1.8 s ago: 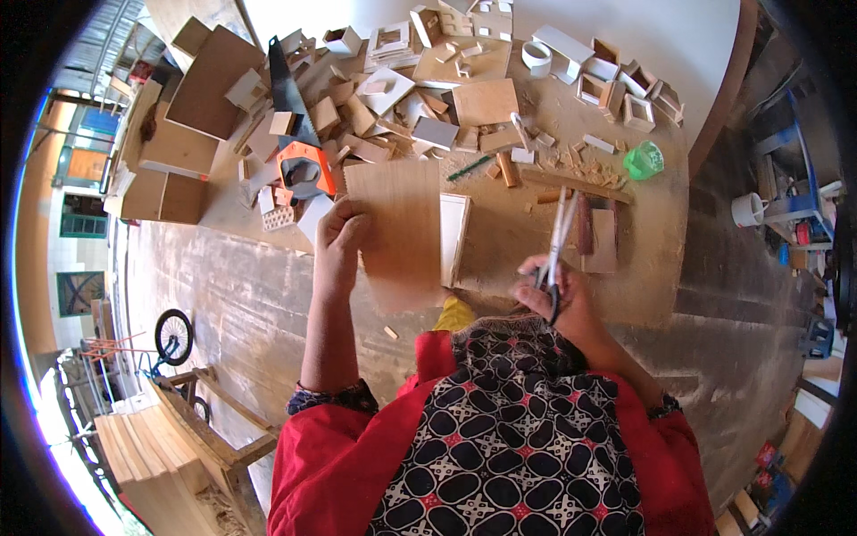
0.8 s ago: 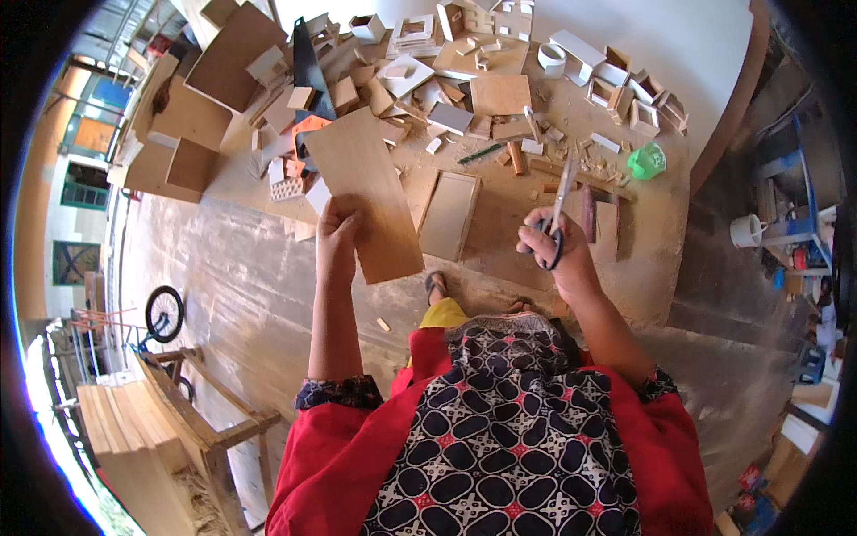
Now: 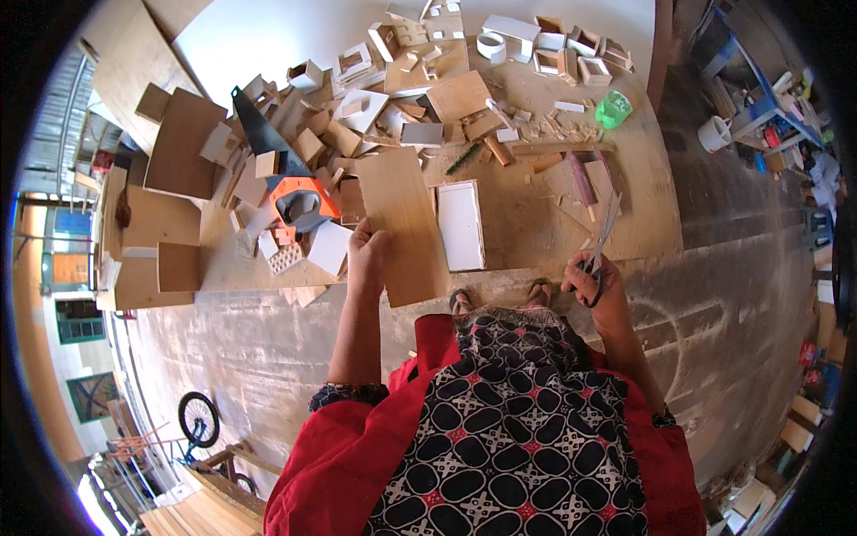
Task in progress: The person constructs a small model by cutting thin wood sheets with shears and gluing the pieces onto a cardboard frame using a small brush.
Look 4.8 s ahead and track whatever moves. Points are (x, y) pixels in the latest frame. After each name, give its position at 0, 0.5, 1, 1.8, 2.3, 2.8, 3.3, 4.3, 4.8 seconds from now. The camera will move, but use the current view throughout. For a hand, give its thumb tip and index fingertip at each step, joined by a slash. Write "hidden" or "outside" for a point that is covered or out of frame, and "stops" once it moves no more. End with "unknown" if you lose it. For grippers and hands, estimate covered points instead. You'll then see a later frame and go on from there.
thin wood veneer sheet: (403, 225) (407, 259) (422, 271) (415, 265) stops
black-handled metal shears: (599, 255) (536, 274) (482, 289) (471, 286) (494, 296) (517, 300) (512, 301) (501, 270) (497, 269)
left hand: (387, 234)/(393, 218) (389, 268)/(398, 249) (403, 285)/(411, 263) (406, 242)/(385, 212) stops
right hand: (569, 268)/(572, 263) (499, 298)/(513, 286) (459, 309)/(470, 296) (448, 304)/(457, 290) (478, 319)/(491, 304) (508, 326)/(521, 312) (515, 334)/(528, 315) (513, 301)/(516, 282) (512, 299)/(510, 279)

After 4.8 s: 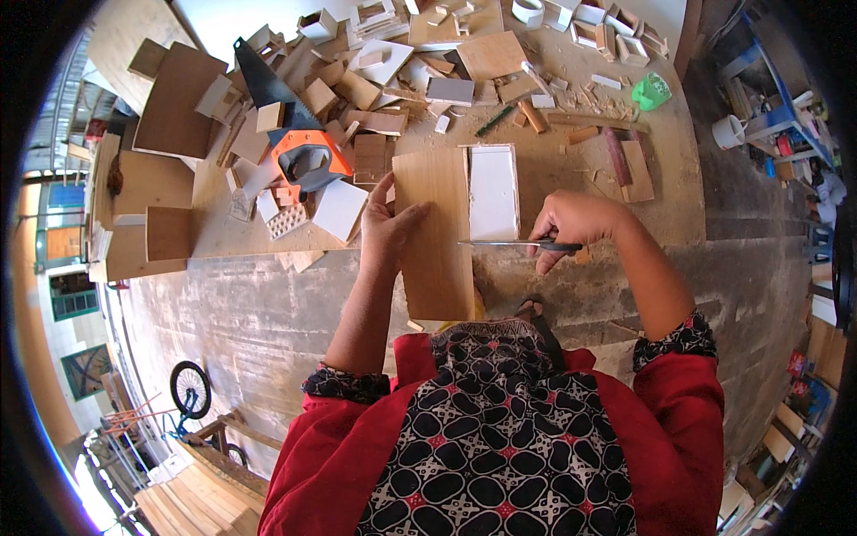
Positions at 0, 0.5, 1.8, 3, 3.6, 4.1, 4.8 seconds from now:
thin wood veneer sheet: (435, 233) (436, 232) (442, 237) (532, 282) (535, 258) (546, 245) (559, 260)
black-handled metal shears: (526, 243) (527, 241) (529, 291) (634, 234) (610, 270) (601, 312) (607, 337)
left hand: (427, 206)/(399, 175) (427, 205)/(399, 174) (424, 210)/(388, 173) (532, 284)/(534, 212) (541, 288)/(543, 249) (553, 272)/(545, 236) (556, 285)/(556, 255)
right hand: (543, 277)/(539, 255) (543, 276)/(549, 252) (522, 331)/(532, 301) (594, 274)/(601, 236) (582, 292)/(588, 269) (582, 347)/(583, 318) (602, 379)/(595, 350)

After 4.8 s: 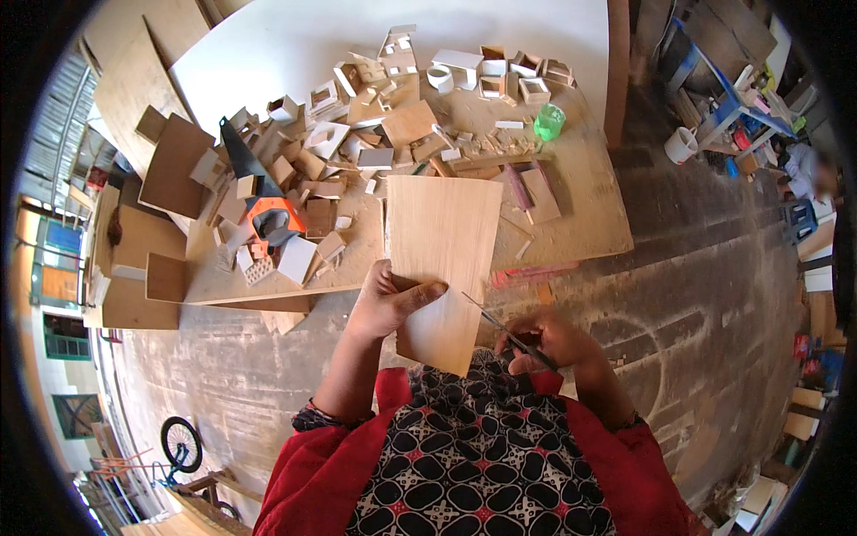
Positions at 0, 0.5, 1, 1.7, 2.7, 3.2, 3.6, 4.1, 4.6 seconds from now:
thin wood veneer sheet: (442, 271) (450, 270) (438, 263) (442, 267) (455, 294) (462, 299) (464, 302) (465, 303) (456, 283)
black-handled metal shears: (510, 336) (502, 326) (491, 317) (497, 328) (516, 348) (498, 352) (497, 355) (499, 355) (509, 343)
left hand: (441, 291)/(440, 268) (452, 287)/(452, 273) (457, 284)/(456, 279) (461, 294)/(456, 277) (457, 301)/(460, 276) (452, 292)/(462, 294) (453, 295)/(463, 296) (454, 299)/(464, 295) (438, 267)/(451, 264)
right hand: (509, 374)/(505, 352) (494, 360)/(490, 338) (472, 346)/(487, 315) (471, 352)/(479, 316) (501, 378)/(499, 352) (500, 391)/(503, 364) (501, 394)/(504, 366) (503, 394)/(509, 367) (501, 379)/(502, 351)

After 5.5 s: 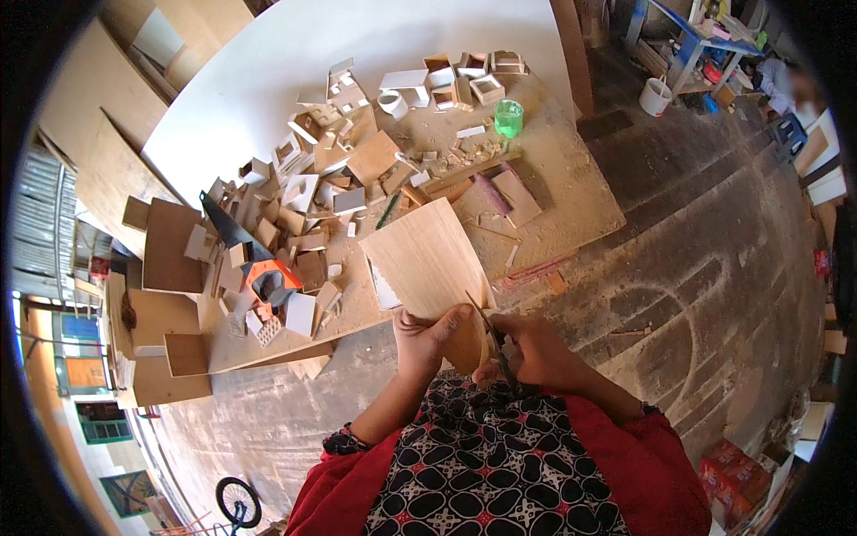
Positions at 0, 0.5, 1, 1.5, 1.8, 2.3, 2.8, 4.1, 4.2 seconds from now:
thin wood veneer sheet: (438, 284) (444, 283) (443, 284) (445, 286) (455, 286) (458, 301) (468, 295) stops
black-handled metal shears: (493, 338) (496, 335) (495, 337) (495, 336) (499, 348) (503, 349) (494, 303) hidden hidden
left hand: (461, 310)/(452, 293) (465, 315)/(456, 293) (466, 312)/(459, 293) (467, 314)/(459, 295) (473, 319)/(468, 298) (466, 321)/(465, 289) (472, 306)/(471, 281) (452, 265)/(452, 258) (452, 265)/(451, 258)
right hand: (480, 371)/(484, 331) (476, 382)/(484, 328) (475, 381)/(486, 331) (475, 379)/(487, 337) (469, 386)/(479, 334) (489, 397)/(476, 332) (499, 373)/(480, 329) (494, 350)/(494, 319) (495, 350)/(494, 319)

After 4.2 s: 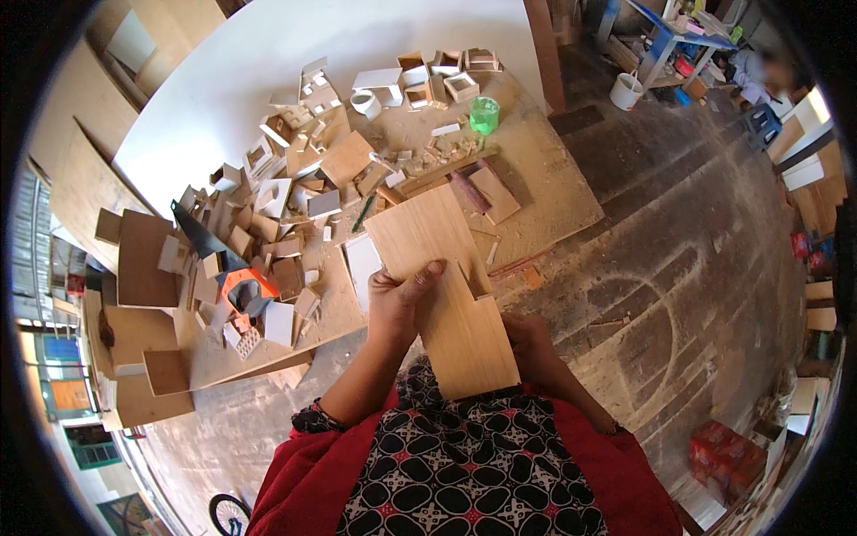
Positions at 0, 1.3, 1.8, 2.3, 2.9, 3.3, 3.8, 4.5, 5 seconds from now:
thin wood veneer sheet: (449, 292) (403, 283) (390, 282) (390, 277) (392, 278) (390, 280) (395, 279) (398, 280) (413, 269)
black-handled metal shears: hidden (441, 269) (434, 268) (440, 265) (435, 267) (437, 268) (439, 265) (440, 258) (458, 262)
left hand: (434, 265)/(433, 258) (399, 251)/(397, 237) (389, 249)/(387, 234) (393, 246)/(393, 231) (396, 251)/(395, 239) (396, 256)/(397, 243) (402, 258)/(404, 246) (403, 255)/(406, 243) (421, 243)/(423, 231)
right hand: (482, 349)/(479, 317) (444, 349)/(445, 314) (433, 333)/(435, 306) (434, 326)/(434, 305) (436, 308)/(428, 295) (449, 294)/(434, 292) (447, 283)/(438, 286) (446, 275)/(432, 278) (444, 260)/(445, 259)

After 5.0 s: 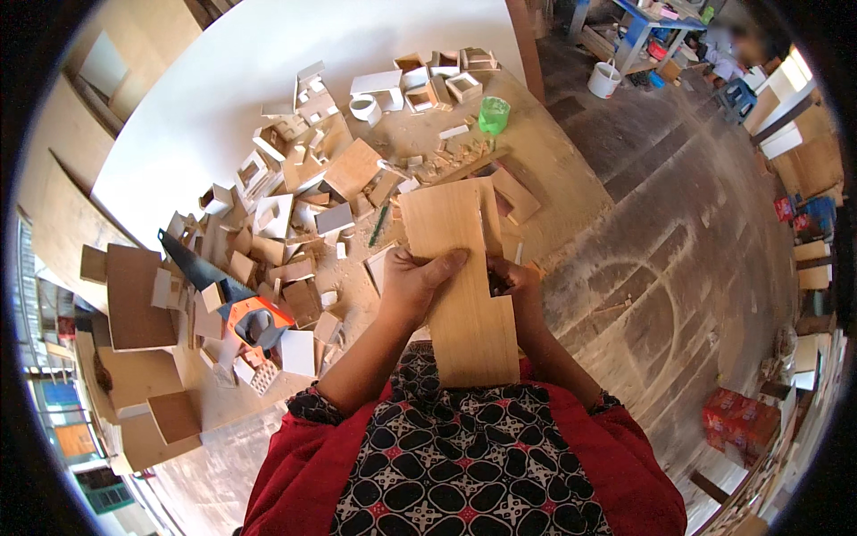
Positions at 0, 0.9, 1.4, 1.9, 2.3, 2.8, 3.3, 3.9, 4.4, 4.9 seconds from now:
thin wood veneer sheet: (459, 281) (489, 197) (482, 199) (271, 258) (191, 284) (189, 305) stops
black-handled metal shears: (491, 268) (500, 198) (489, 195) (504, 171) (543, 207) (543, 171) (458, 151) (486, 185) (514, 235) (517, 254)
narrow wood veneer strip: hidden hidden (478, 160) (466, 152) (466, 152) (466, 152) (444, 160) (455, 192) (430, 187) (441, 200)
left hand: (459, 253)/(458, 240) (480, 176)/(475, 176) (463, 177)/(461, 178) (241, 288)/(242, 285) (173, 301)/(190, 289) (413, 246)/(421, 227) (515, 279)/(514, 263) (464, 217)/(467, 217) (440, 209)/(433, 210) (455, 224)/(444, 222)
right hand: (480, 268)/(475, 267) (491, 207)/(480, 197) (484, 198)/(474, 199) (487, 192)/(493, 192) (523, 219)/(529, 220) (523, 187)/(535, 168) (479, 161)/(470, 150) (493, 218)/(486, 200) (529, 270)/(532, 239) (522, 293)/(537, 266)

